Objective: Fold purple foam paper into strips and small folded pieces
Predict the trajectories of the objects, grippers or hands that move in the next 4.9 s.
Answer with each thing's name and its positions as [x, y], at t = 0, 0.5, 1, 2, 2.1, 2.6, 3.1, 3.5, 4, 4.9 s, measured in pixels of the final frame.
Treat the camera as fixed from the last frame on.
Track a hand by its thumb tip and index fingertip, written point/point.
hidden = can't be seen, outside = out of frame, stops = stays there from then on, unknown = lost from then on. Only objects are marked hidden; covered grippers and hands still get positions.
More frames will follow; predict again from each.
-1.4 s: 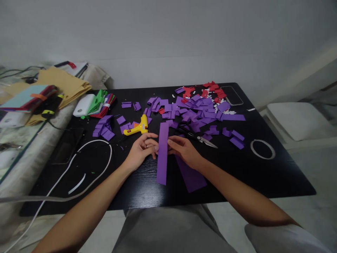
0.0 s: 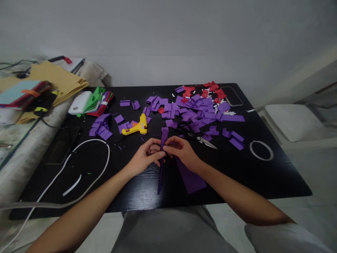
long folded purple paper strip: [162, 159] [159, 161] [157, 162] [156, 163] [155, 164] [151, 169] [147, 173] [145, 177] [147, 177] [143, 173]
left hand: [165, 153]/[163, 145] [164, 154]/[163, 148] [166, 159]/[164, 150] [166, 152]/[165, 154] [166, 152]/[164, 154] [166, 156]/[165, 155] [164, 152]/[163, 155] [164, 151]/[164, 154] [164, 152]/[163, 155] [162, 152]/[160, 154]
right hand: [163, 149]/[166, 145] [164, 146]/[171, 145] [163, 146]/[169, 147] [165, 144]/[166, 144] [165, 144]/[166, 143] [164, 145]/[167, 147] [161, 149]/[166, 153] [163, 149]/[164, 147] [162, 151]/[163, 149] [162, 154]/[161, 150]

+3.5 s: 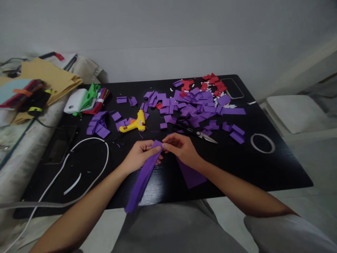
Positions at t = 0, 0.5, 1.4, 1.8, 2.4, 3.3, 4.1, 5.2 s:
left hand: [163, 148]/[163, 151] [163, 149]/[162, 152] [161, 149]/[159, 151] [161, 151]/[158, 153] [160, 157]/[159, 156] [160, 153]/[158, 153] [161, 148]/[159, 151] [163, 149]/[161, 153]
right hand: [161, 145]/[163, 143] [161, 148]/[162, 146] [161, 151]/[160, 146] [161, 151]/[160, 149] [159, 155]/[159, 153] [159, 155]/[161, 152] [160, 149]/[164, 150] [160, 150]/[163, 151]

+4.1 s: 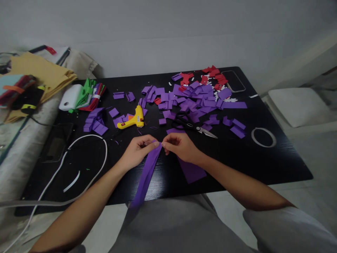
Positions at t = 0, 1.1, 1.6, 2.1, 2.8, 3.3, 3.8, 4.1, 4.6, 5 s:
long folded purple paper strip: [147, 172] [147, 172] [144, 170] [155, 136] [170, 158] [174, 160] [177, 157] [179, 165] stops
left hand: [160, 144]/[158, 147] [162, 145]/[160, 149] [165, 148]/[161, 152] [149, 145]/[146, 148] [157, 142]/[152, 144] [160, 141]/[157, 147] [160, 143]/[157, 148] [164, 148]/[160, 152] [163, 148]/[161, 151] [162, 149]/[160, 145]
right hand: [159, 146]/[163, 146] [159, 146]/[163, 147] [158, 146]/[162, 147] [176, 122]/[178, 128] [158, 148]/[157, 147] [158, 149]/[159, 148] [159, 145]/[162, 147] [160, 144]/[162, 147] stops

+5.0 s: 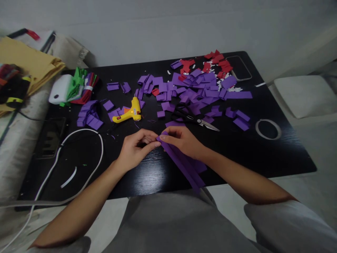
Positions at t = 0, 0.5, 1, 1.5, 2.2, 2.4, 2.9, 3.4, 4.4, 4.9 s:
left hand: [161, 144]/[158, 139] [159, 143]/[159, 138] [158, 143]/[160, 138] [158, 144]/[160, 140] [158, 144]/[159, 141] [158, 144]/[159, 141] [158, 144]/[158, 142] [158, 144]/[159, 142] [156, 140]/[155, 145] [154, 137]/[153, 144]

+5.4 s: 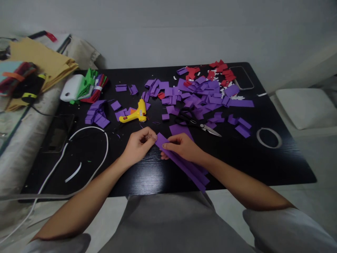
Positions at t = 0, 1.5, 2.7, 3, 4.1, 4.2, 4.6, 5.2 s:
long folded purple paper strip: [180, 160] [146, 149] [152, 151] stops
left hand: [158, 137]/[155, 142] [133, 155]/[134, 151] [144, 157]/[149, 156] [145, 158]/[150, 156] [147, 167]/[154, 156] [147, 166]/[155, 154] [147, 167]/[157, 153] [147, 166]/[158, 150]
right hand: [159, 146]/[162, 151] [160, 154]/[154, 154] [159, 155]/[160, 157] [159, 155]/[160, 158] [163, 160]/[157, 155] [165, 159]/[158, 155] [168, 158]/[161, 154] [176, 155]/[169, 150]

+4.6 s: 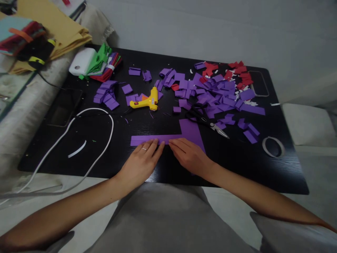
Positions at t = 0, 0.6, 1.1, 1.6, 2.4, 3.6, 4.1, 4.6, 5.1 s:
left hand: [152, 155]/[163, 143] [152, 155]/[164, 141] [152, 154]/[164, 140] [154, 154]/[164, 140] [153, 154]/[163, 140] [140, 147]/[145, 143] [139, 148]/[148, 143] [140, 148]/[148, 143] [141, 152]/[151, 140]
right hand: [174, 150]/[167, 145] [183, 149]/[175, 143] [177, 150]/[174, 142] [167, 158]/[169, 140] [170, 156]/[173, 140] [162, 146]/[159, 147] [155, 144]/[155, 148] [155, 147]/[155, 149] [156, 150]/[151, 144]

